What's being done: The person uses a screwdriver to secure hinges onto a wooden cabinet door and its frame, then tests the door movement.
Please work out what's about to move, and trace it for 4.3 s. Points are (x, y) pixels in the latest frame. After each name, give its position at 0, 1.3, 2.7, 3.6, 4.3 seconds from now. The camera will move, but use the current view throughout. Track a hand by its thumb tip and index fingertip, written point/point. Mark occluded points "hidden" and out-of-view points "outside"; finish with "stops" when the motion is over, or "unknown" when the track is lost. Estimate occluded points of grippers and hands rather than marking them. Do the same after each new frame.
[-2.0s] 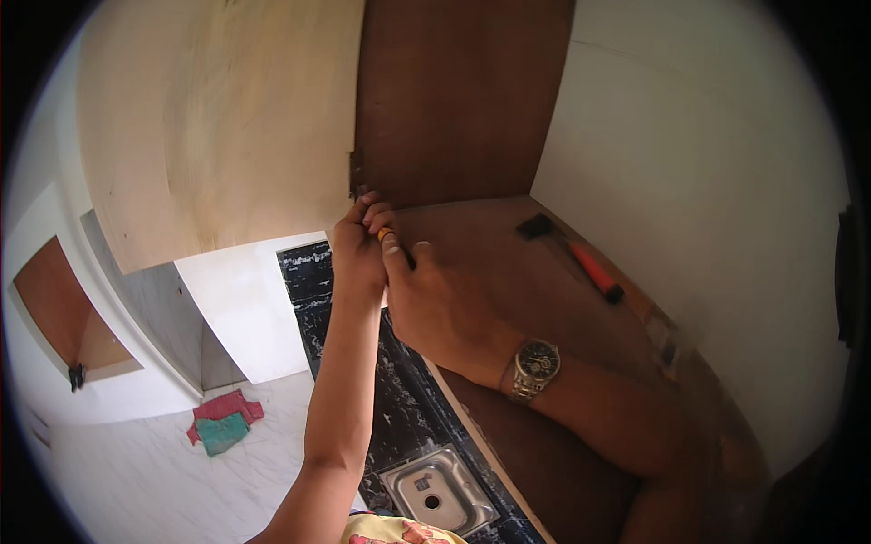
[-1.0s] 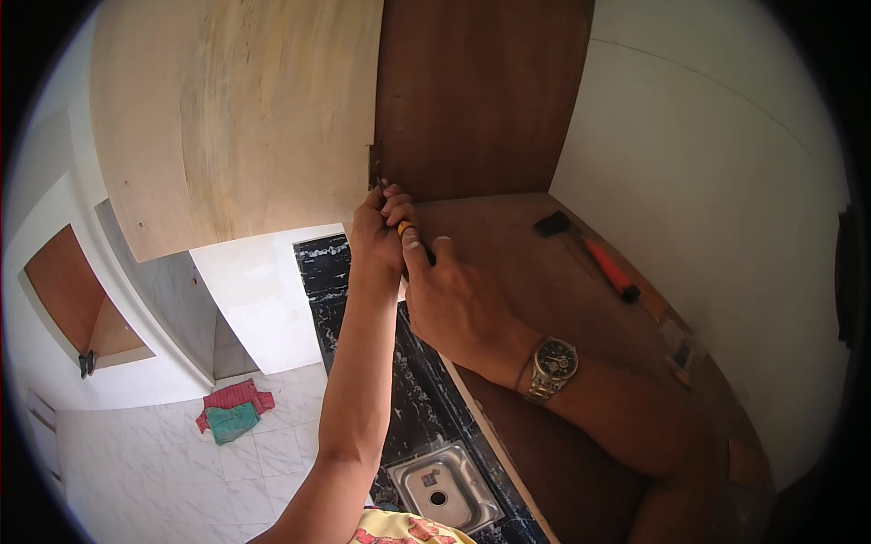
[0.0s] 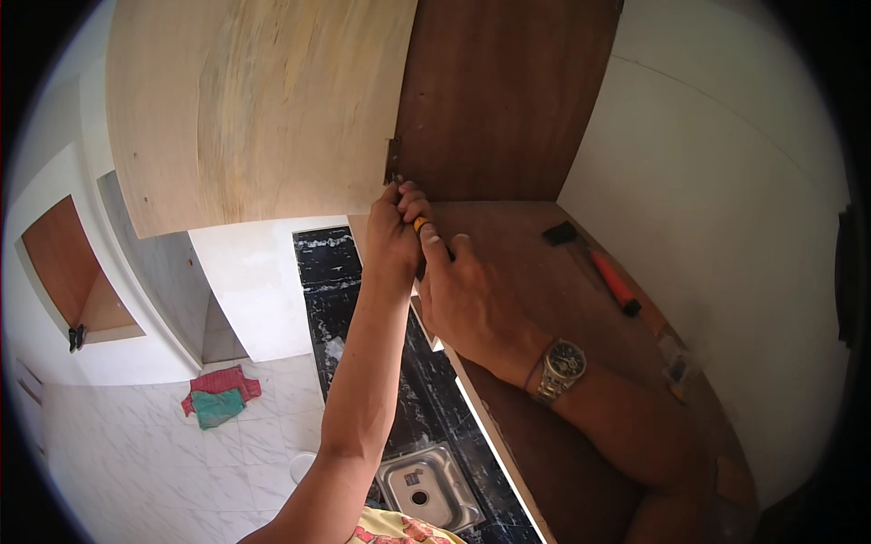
black and orange screwdriver: (422, 223) (436, 216) (440, 223) (419, 216) (427, 220)
left hand: (396, 178)/(398, 181) (401, 181)/(404, 172) (362, 205)/(373, 196) (413, 215)/(412, 194) (422, 197)/(423, 188)
right hand: (428, 280)/(433, 231) (431, 270)/(441, 231) (423, 264)/(434, 226) (431, 220)/(440, 207) (446, 265)/(448, 227)

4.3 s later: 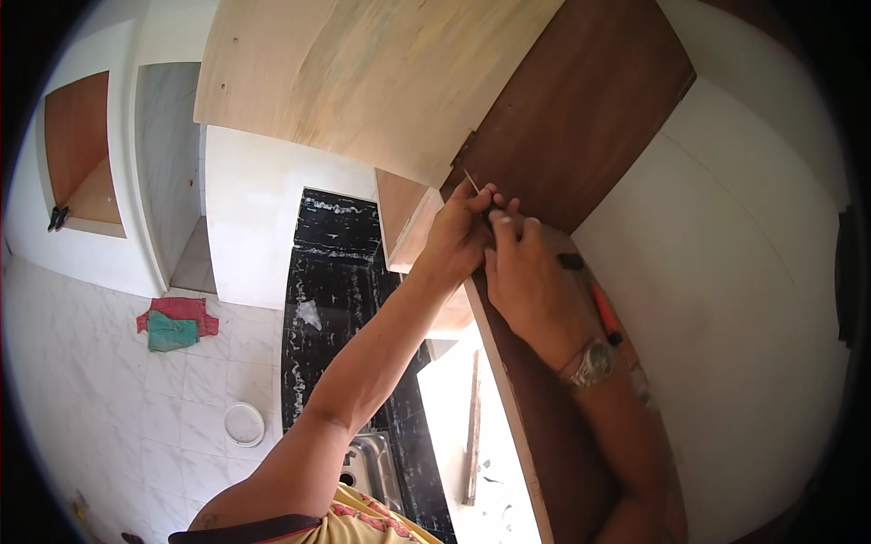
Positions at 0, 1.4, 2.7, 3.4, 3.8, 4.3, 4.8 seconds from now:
black and orange screwdriver: (487, 207) (459, 193) (485, 202) (493, 200) (494, 212) (493, 199) (490, 200)
left hand: (487, 187)/(488, 180) (452, 178)/(457, 169) (474, 173)/(477, 169) (480, 176)/(481, 171) (479, 176)/(482, 169) (474, 174)/(479, 168) (469, 172)/(473, 165)
right hand: (496, 246)/(505, 217) (478, 253)/(490, 209) (501, 250)/(504, 221) (514, 249)/(514, 218) (514, 256)/(515, 227) (509, 242)/(512, 216) (502, 244)/(505, 216)

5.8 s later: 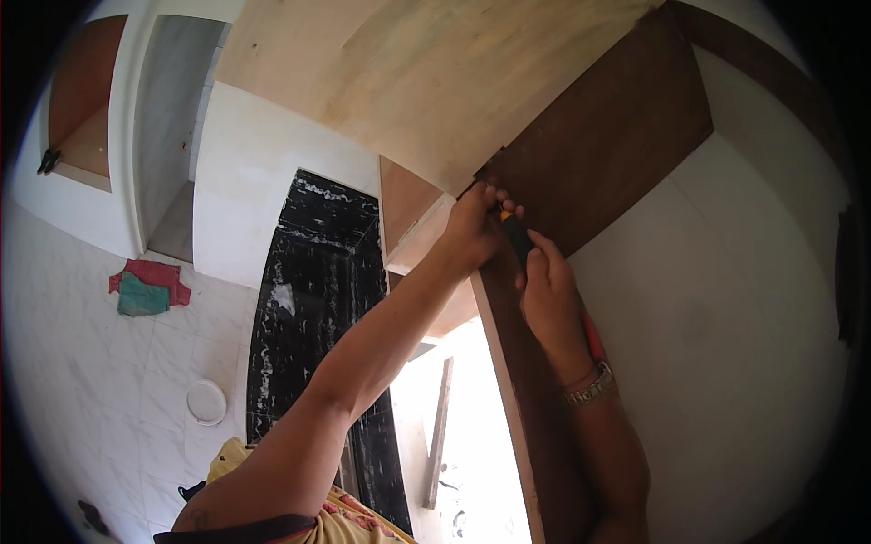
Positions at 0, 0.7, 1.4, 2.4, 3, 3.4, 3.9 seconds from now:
black and orange screwdriver: (508, 218) (490, 218) (508, 222) (490, 214) (501, 217) (499, 213) (492, 211)
left hand: (487, 183)/(495, 180) (485, 185)/(488, 182) (487, 186)/(488, 178) (485, 184)/(490, 178) (488, 186)/(489, 173) (484, 182)/(486, 174) (476, 191)/(479, 172)
right hand: (520, 258)/(528, 230) (502, 267)/(515, 237) (506, 264)/(511, 233) (500, 252)/(510, 220) (505, 249)/(516, 214) (508, 233)/(516, 205) (500, 244)/(506, 225)

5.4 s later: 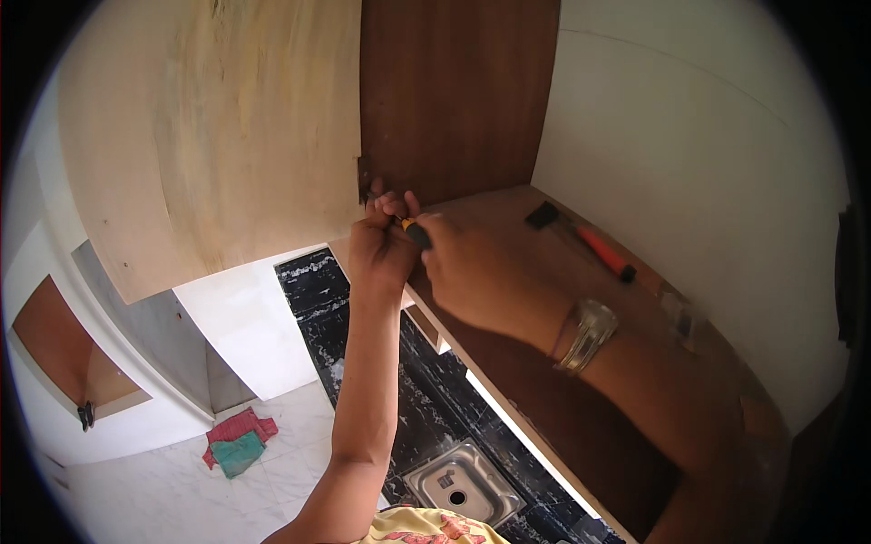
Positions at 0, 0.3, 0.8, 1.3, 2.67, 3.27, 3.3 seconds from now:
black and orange screwdriver: (411, 227) (405, 232) (396, 237) (398, 231) (402, 228) stops
left hand: (380, 197)/(378, 178) (382, 204)/(391, 187) (378, 211)/(384, 186) (369, 206)/(376, 191) (387, 216)/(388, 192) (387, 230)/(390, 193) (387, 231)/(388, 194)
right hand: (426, 261)/(421, 225) (419, 271)/(410, 234) (408, 270)/(405, 236) (414, 285)/(407, 244) (422, 274)/(417, 237) (419, 272)/(414, 243) (418, 273)/(414, 245)

